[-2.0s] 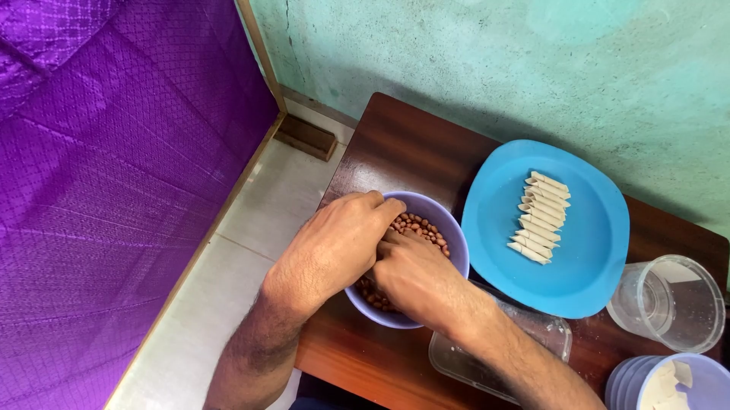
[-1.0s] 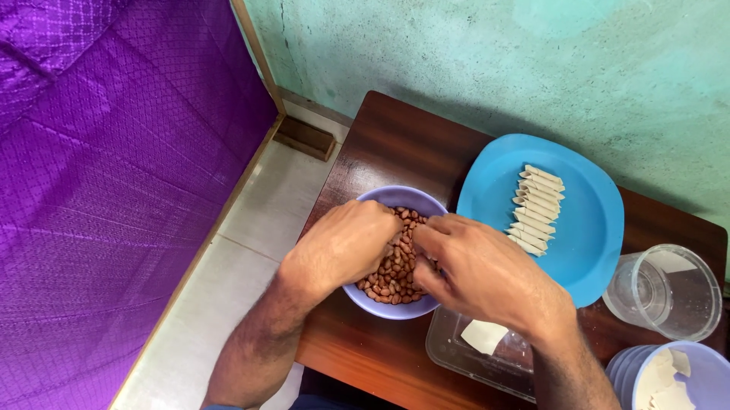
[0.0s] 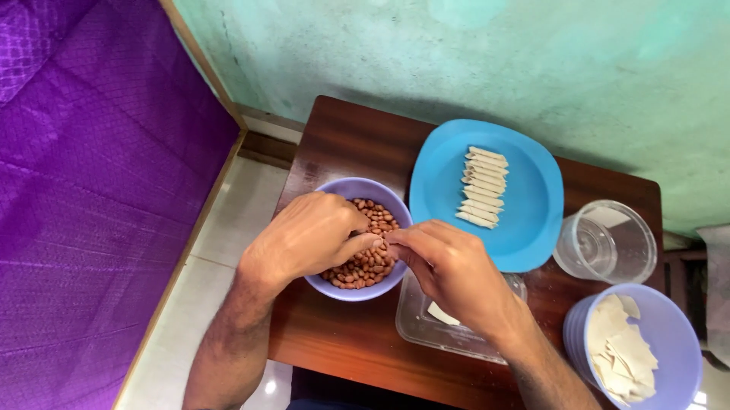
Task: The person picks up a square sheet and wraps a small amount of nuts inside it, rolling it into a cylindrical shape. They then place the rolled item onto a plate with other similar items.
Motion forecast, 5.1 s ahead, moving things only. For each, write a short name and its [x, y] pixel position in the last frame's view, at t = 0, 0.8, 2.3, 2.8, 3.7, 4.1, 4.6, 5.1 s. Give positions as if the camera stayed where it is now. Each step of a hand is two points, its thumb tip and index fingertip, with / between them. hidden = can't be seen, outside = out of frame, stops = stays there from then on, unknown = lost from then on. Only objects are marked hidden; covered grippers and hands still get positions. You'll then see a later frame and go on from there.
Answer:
square white dough sheet: [444, 312] [456, 302] [457, 299] stops
left hand: [372, 238]/[354, 244] [453, 331]/[441, 319] [455, 321]/[449, 316] [450, 312]/[443, 317] [455, 316]/[448, 314] stops
right hand: [394, 247]/[387, 244] [466, 324]/[462, 312] [458, 327]/[458, 316] [459, 332]/[455, 316] [458, 323]/[452, 315] stops

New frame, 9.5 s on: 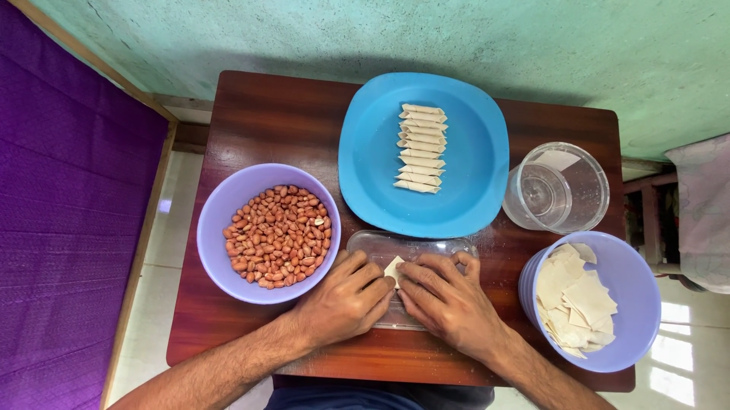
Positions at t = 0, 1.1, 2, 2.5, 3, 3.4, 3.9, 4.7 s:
left hand: [392, 281]/[388, 284] [396, 283]/[388, 281] [392, 277]/[392, 277] [391, 275]/[395, 273] [390, 271]/[392, 274] [391, 274]/[394, 272] stops

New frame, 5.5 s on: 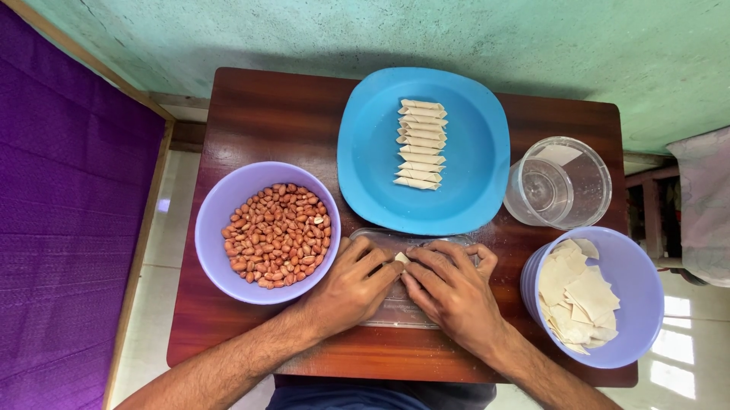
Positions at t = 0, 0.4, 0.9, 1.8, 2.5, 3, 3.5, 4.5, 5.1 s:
square white dough sheet: [401, 260] [403, 262] [403, 261] hidden [400, 262] [421, 291] [416, 301] [394, 316] [396, 304]
left hand: [396, 267]/[400, 265] [395, 263]/[401, 263] [397, 264]/[399, 264] [384, 254]/[406, 246] [399, 288]/[398, 286] [422, 312]/[424, 287] [419, 309]/[423, 301] [394, 322]/[405, 313] [397, 310]/[410, 296]
right hand: [405, 275]/[405, 264] [405, 274]/[412, 268] [408, 271]/[410, 263] [406, 263]/[408, 259] [408, 267]/[412, 265] [425, 304]/[435, 290] [424, 316]/[435, 305] [564, 215]/[559, 226] [585, 299]/[607, 276]

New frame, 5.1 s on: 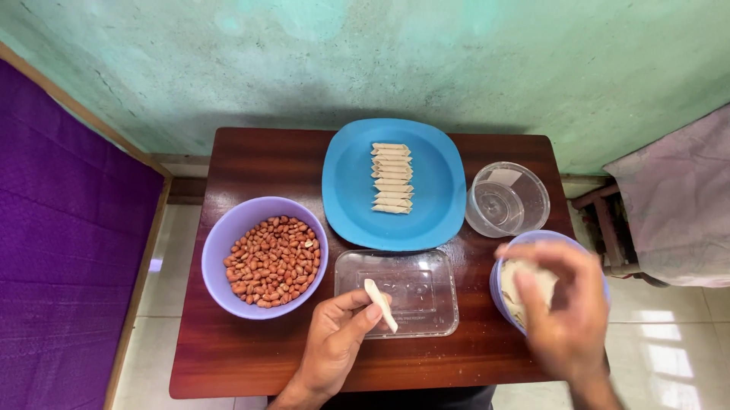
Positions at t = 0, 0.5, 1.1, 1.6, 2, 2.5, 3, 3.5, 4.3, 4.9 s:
square white dough sheet: [380, 305] [392, 327] [396, 328] [394, 336] [395, 373] [400, 385] [411, 354] [407, 341] [408, 330] [460, 287]
left hand: [380, 309]/[392, 298] [395, 334]/[403, 325] [399, 335]/[404, 323] [398, 346]/[402, 328] [398, 377]/[396, 363] [405, 390]/[402, 378] [423, 362]/[418, 349] [426, 345]/[416, 335] [417, 335]/[411, 325] [466, 291]/[453, 282]
right hand: [520, 272]/[534, 252] [425, 353]/[426, 352] [428, 332]/[409, 313] [421, 346]/[404, 329] [428, 394]/[402, 367] [402, 401]/[403, 389] [425, 356]/[423, 355] [416, 343]/[416, 333] [414, 330]/[415, 324] [441, 296]/[454, 273]

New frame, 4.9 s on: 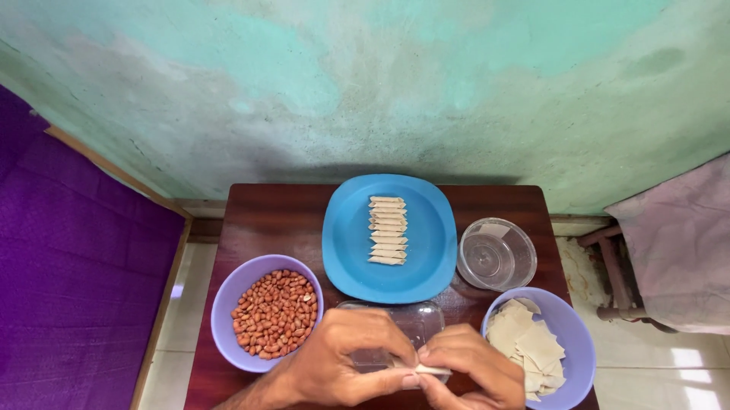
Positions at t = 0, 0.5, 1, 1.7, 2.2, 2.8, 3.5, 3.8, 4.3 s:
square white dough sheet: [424, 370] [428, 356] [411, 342] [409, 322] [417, 314] [415, 322] [420, 319] [416, 300] [409, 310]
left hand: [425, 379]/[417, 367] [413, 369]/[415, 358] [406, 345]/[401, 319] [402, 322]/[405, 299] [411, 326]/[403, 300] [409, 323]/[405, 313] [417, 337]/[411, 310] [406, 304]/[407, 292] [394, 316]/[405, 289]
right hand: [410, 375]/[422, 353] [416, 362]/[433, 339] [412, 352]/[440, 332] [416, 342]/[430, 297] [420, 330]/[429, 307] [413, 339]/[424, 311] [426, 332]/[425, 308] [420, 327]/[431, 287] [427, 325]/[441, 301]

